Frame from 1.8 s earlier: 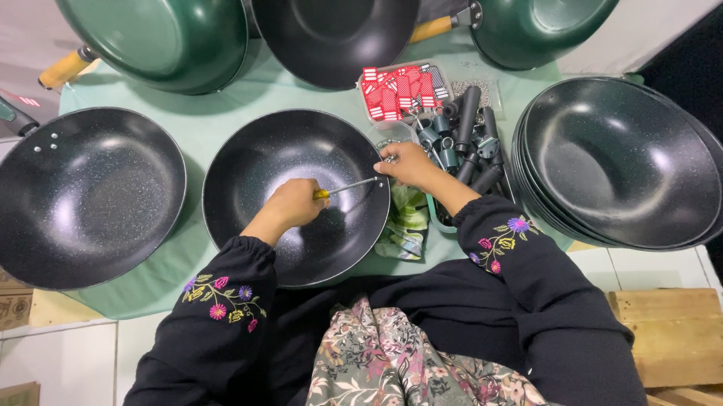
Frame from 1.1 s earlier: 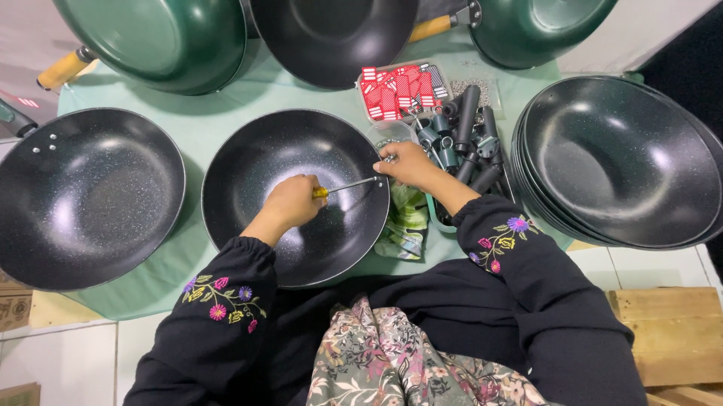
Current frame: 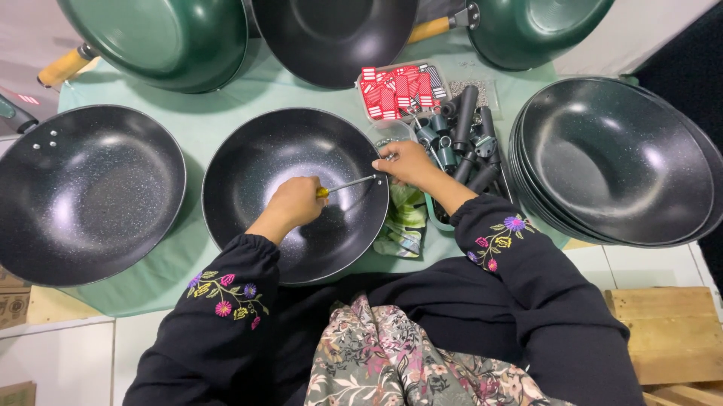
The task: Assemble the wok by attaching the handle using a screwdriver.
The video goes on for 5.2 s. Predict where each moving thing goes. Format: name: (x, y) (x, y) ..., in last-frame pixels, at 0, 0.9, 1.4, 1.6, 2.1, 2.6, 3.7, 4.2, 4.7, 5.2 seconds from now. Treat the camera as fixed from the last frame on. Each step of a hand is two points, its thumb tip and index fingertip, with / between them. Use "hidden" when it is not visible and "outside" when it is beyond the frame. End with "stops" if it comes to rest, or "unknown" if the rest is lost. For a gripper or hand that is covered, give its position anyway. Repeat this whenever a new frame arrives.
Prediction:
right hand: (376, 165)/(380, 158) (379, 161)/(385, 146) (383, 159)/(390, 144) (383, 161)/(390, 147) stops

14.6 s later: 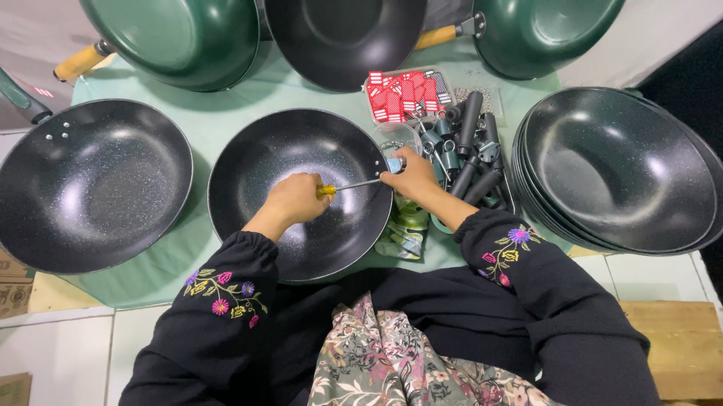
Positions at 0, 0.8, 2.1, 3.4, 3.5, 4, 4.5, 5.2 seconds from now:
yellow-handled screwdriver: (339, 188) (339, 188) (340, 188) (341, 187) (342, 186) (338, 188) (328, 189) (350, 203)
left hand: (328, 202)/(317, 195) (326, 202)/(317, 193) (326, 203)/(319, 193) (329, 201)/(319, 191) (329, 202)/(319, 192) (324, 205)/(316, 188) (318, 204)/(308, 199) (337, 220)/(338, 214)
right hand: (385, 177)/(394, 162) (386, 178)/(394, 162) (385, 176)/(394, 162) (385, 173)/(396, 160) (384, 175)/(396, 159) (380, 176)/(395, 159) (392, 161)/(399, 156) (426, 154)/(427, 146)

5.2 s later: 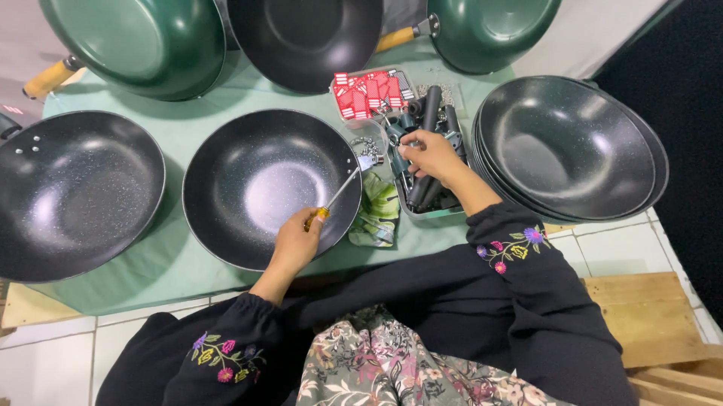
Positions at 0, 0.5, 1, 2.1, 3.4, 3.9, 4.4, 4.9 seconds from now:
yellow-handled screwdriver: (332, 201) (315, 201) (313, 200) (313, 194) (312, 190) (312, 190) (315, 191) (339, 198)
left hand: (320, 217)/(321, 213) (302, 216)/(298, 211) (302, 215)/(298, 210) (298, 211)/(299, 201) (296, 214)/(294, 198) (298, 211)/(292, 198) (299, 213)/(295, 200) (334, 229)/(328, 214)
right hand: (401, 149)/(403, 142) (357, 160)/(365, 142) (349, 167)/(354, 151) (350, 171)/(355, 156) (350, 176)/(358, 160) (350, 175)/(358, 161) (350, 174)/(358, 160) (370, 151)/(373, 145)

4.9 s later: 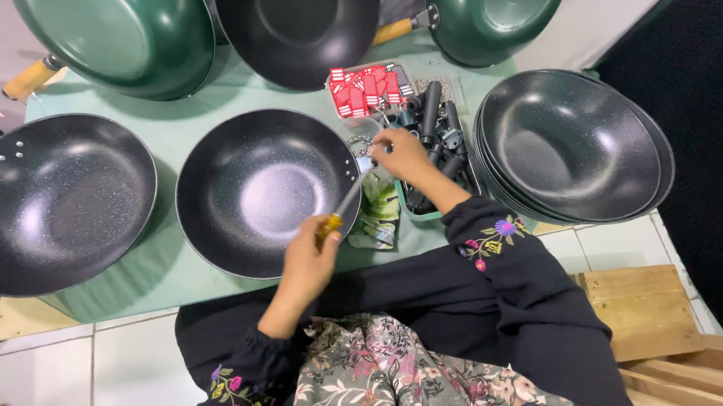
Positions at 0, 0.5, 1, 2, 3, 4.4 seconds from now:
yellow-handled screwdriver: (342, 206) (382, 223) (381, 221) (360, 240) stops
black cylindrical wok handle: (430, 111) (430, 111) (432, 116) (350, 185) (333, 194) (326, 191)
left hand: (336, 233)/(329, 218) (378, 253)/(371, 237) (390, 252)/(374, 220) (346, 215)/(313, 176) (336, 202)/(331, 179) (336, 198)/(307, 173)
right hand: (371, 149)/(374, 143) (444, 118)/(441, 113) (422, 133)/(439, 117) (351, 186)/(346, 160) (334, 201)/(322, 180) (341, 196)/(329, 181)

